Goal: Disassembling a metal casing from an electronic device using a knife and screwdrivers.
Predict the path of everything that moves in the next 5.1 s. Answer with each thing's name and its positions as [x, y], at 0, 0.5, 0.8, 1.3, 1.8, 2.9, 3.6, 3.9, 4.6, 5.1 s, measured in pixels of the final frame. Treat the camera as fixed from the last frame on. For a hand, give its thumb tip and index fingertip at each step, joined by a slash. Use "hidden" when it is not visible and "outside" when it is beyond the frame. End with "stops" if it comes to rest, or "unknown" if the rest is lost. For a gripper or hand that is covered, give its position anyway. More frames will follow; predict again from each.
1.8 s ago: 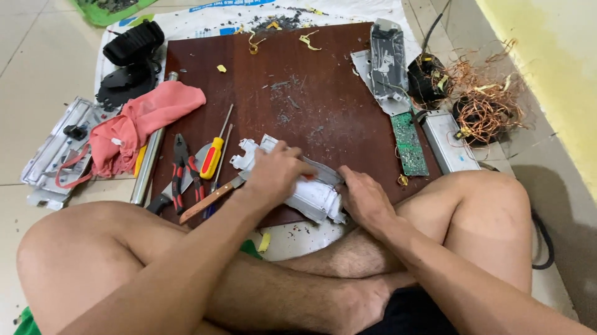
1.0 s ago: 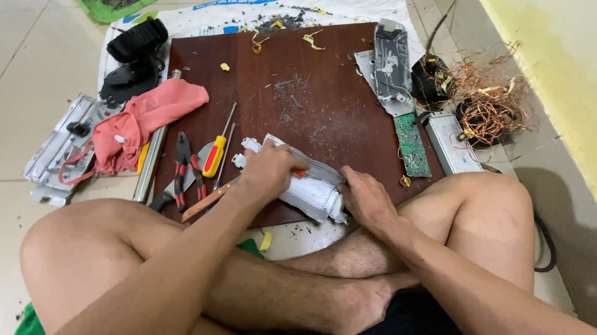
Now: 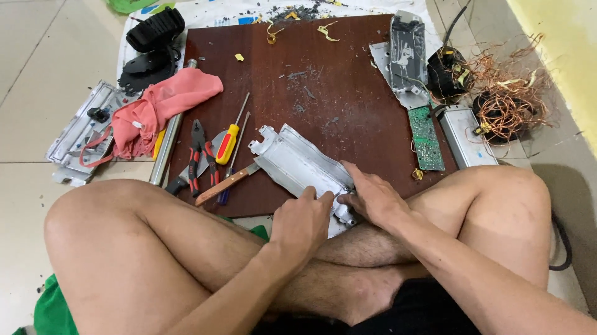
left hand: [321, 209]/[322, 208] [320, 212]/[325, 206] [317, 213]/[324, 204] [320, 216]/[324, 208] [324, 217]/[326, 205] [320, 194]/[320, 194] [328, 210]/[325, 205] [332, 210]/[330, 198] [329, 207]/[329, 195] [324, 218]/[329, 206]

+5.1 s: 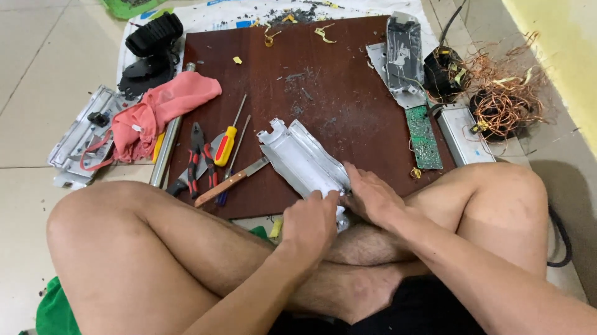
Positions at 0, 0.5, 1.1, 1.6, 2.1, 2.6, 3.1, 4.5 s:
silver metal casing: [304, 166] [307, 163] [310, 157] [331, 152] stops
left hand: [323, 216]/[328, 204] [332, 218]/[333, 211] [340, 215]/[337, 209] [339, 217]/[337, 214] [336, 214]/[334, 214] [335, 211]/[337, 207] [340, 220]/[338, 208] [342, 215]/[340, 210]
right hand: [343, 200]/[348, 166] [345, 204]/[360, 192] [346, 176]/[348, 192] [350, 170]/[356, 194] [348, 174]/[359, 189] [349, 176]/[359, 190] [350, 174]/[358, 189] [351, 171]/[356, 184]

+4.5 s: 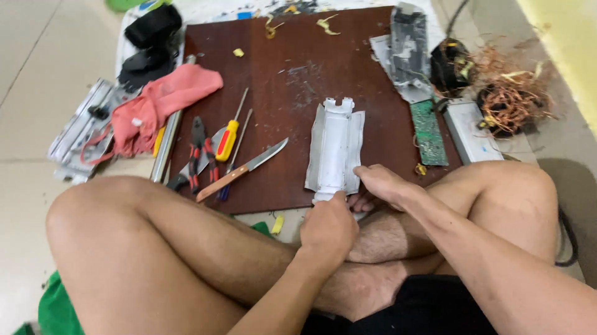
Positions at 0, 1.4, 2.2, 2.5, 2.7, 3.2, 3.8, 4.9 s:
silver metal casing: [334, 151] [331, 149] [337, 155] [358, 147] [359, 147] [356, 147] [359, 141] [322, 148]
blue and orange stubby screwdriver: hidden [340, 193] [243, 151] [226, 158] stops
large black-handled knife: [186, 173] [186, 173] [186, 173] [197, 162] [204, 156] [218, 142] [181, 124] [294, 186]
red and black pliers: [201, 152] [201, 152] [201, 152] [201, 152] [201, 152] [201, 152] [208, 125] [195, 133]
left hand: [345, 214]/[342, 209] [345, 206]/[348, 197] [249, 161]/[245, 154] [212, 133]/[209, 136] [201, 152]/[191, 153] [194, 175]/[188, 168] [175, 133]/[167, 137] [310, 177]/[303, 183]
right hand: [353, 169]/[358, 182] [357, 178]/[357, 179] [348, 161]/[358, 160] [356, 152]/[365, 158] [368, 154]/[376, 158] [363, 155]/[369, 162] [362, 161]/[374, 161] [343, 197]/[378, 152]

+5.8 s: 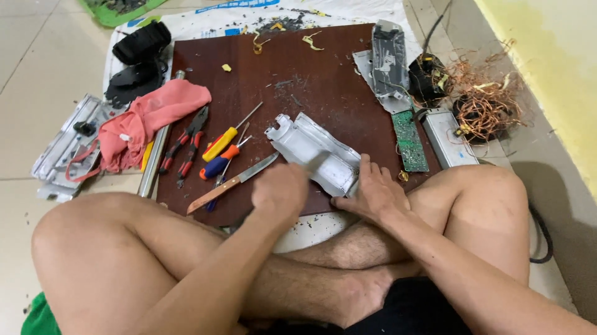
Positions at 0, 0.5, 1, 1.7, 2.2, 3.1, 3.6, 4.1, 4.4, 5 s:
silver metal casing: [314, 154] [316, 154] [317, 156] [315, 156] [315, 157] [331, 157] [338, 157] [337, 157] [331, 158] [332, 159]
large black-handled knife: [285, 186] [288, 184] [285, 181] [290, 187] [275, 181] [260, 168] [256, 179] [248, 182] [248, 184] [244, 176]
left hand: [299, 184]/[292, 195] [296, 181]/[294, 187] [290, 175]/[288, 180] [297, 181]/[292, 192] [293, 178]/[282, 189] [281, 158]/[277, 159] [292, 164]/[276, 169] [276, 170]/[268, 173] [273, 170]/[270, 175] [267, 155]/[266, 163]
right hand: [336, 201]/[368, 158] [337, 200]/[368, 157] [335, 202]/[368, 159] [336, 202]/[365, 160] [338, 205]/[366, 160] [352, 165]/[358, 161] [369, 166]/[367, 152] [367, 167]/[369, 156] [373, 167]/[364, 156] [364, 165]/[364, 158]

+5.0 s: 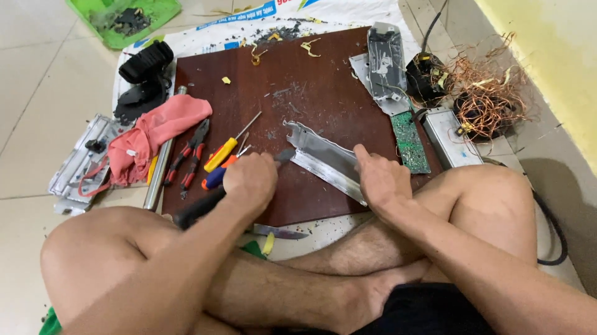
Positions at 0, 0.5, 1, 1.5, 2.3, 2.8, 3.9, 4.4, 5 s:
silver metal casing: [328, 163] [331, 161] [326, 187] [310, 204] [333, 196] [332, 200] stops
large black-handled knife: [238, 187] [233, 184] [270, 205] [281, 194] [269, 202] [266, 208] [262, 203] stops
left hand: [261, 164]/[262, 172] [258, 170]/[259, 172] [304, 170]/[298, 185] [303, 179]/[291, 186] [328, 181]/[309, 186] [323, 181]/[306, 189] [318, 182]/[302, 187] [323, 185]/[307, 190] [320, 183]/[307, 187]
right hand: [361, 167]/[361, 160] [370, 171]/[364, 159] [314, 205]/[330, 213] [337, 172]/[338, 154] [354, 185]/[353, 179] [353, 186]/[354, 184] stops

